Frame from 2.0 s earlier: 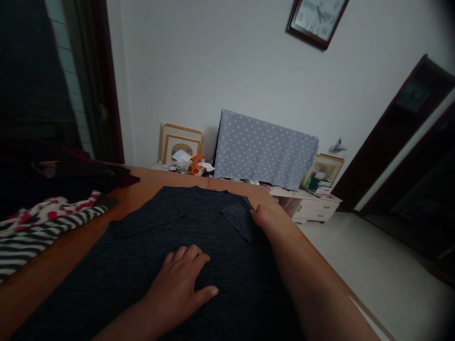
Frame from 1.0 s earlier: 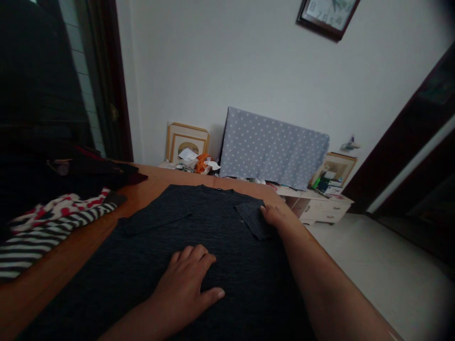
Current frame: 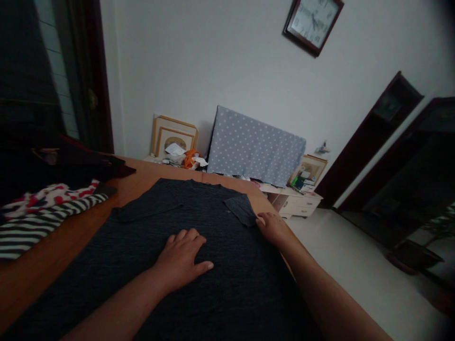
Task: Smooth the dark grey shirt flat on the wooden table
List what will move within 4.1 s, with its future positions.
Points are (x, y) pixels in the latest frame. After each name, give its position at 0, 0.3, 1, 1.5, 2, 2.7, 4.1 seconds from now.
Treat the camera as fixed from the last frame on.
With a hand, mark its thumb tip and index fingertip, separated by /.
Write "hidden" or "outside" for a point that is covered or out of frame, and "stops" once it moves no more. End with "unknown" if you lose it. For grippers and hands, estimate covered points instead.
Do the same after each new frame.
dark grey shirt: (188, 246) (189, 242) (188, 239) (182, 245) (185, 251) (187, 256) (192, 263)
left hand: (210, 264)/(207, 246) (210, 265)/(208, 246) (210, 268)/(208, 247) (210, 270)/(206, 248) (209, 259)/(204, 246) (199, 239)/(196, 241) (170, 280)/(175, 256)
right hand: (258, 222)/(259, 219) (255, 221)/(254, 222) (241, 218)/(240, 217) (218, 271)/(218, 254) (215, 287)/(221, 258) stops

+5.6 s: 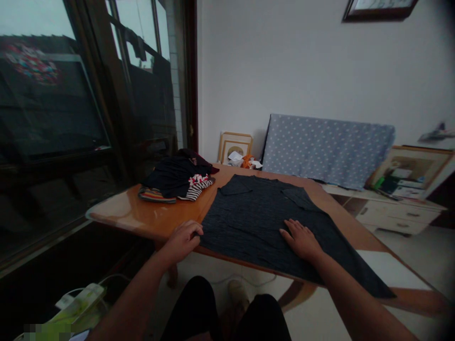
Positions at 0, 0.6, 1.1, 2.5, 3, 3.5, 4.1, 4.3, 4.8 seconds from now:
left hand: (198, 239)/(202, 237) (198, 231)/(198, 234) (195, 237)/(199, 237) (225, 237)/(221, 218) (224, 234)/(221, 217) (223, 233)/(220, 216) (224, 235)/(221, 218) (225, 236)/(221, 218) (235, 240)/(234, 230)
right hand: (282, 232)/(285, 223) (282, 232)/(285, 223) (282, 231)/(285, 222) (294, 249)/(292, 243) (383, 272)/(381, 275) unknown

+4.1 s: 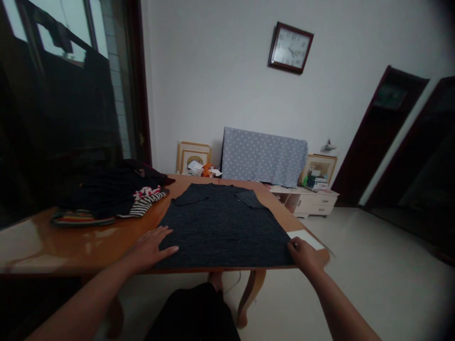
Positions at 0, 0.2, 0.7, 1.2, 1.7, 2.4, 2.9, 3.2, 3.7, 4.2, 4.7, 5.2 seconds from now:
left hand: (175, 249)/(173, 232) (175, 249)/(173, 232) (184, 250)/(185, 241) (199, 272)/(203, 263) (198, 269)/(202, 263) (201, 265)/(202, 265) (199, 268)/(199, 270) (199, 267)/(199, 271) (203, 265)/(200, 267) (218, 264)/(223, 252) (218, 270)/(224, 252) (219, 270)/(223, 251)
right hand: (290, 245)/(291, 247) (291, 246)/(291, 248) (277, 247)/(276, 248) (241, 271)/(239, 265) (241, 267)/(239, 265) (241, 261)/(240, 265) (242, 265)/(242, 269) (242, 267)/(243, 270) (271, 245)/(271, 248) (295, 249)/(298, 252) (301, 251)/(303, 249) (290, 251)/(291, 251)

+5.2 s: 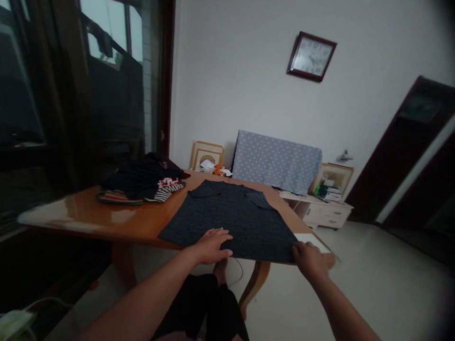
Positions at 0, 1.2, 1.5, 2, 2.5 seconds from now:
left hand: (229, 253)/(233, 239) (186, 228)/(184, 227) (185, 225)/(183, 225) (188, 215)/(184, 218) (189, 199)/(183, 202)
right hand: (295, 248)/(296, 249) (295, 248)/(296, 250) (290, 243)/(292, 247) (286, 237)/(288, 242) (281, 226)/(283, 229)

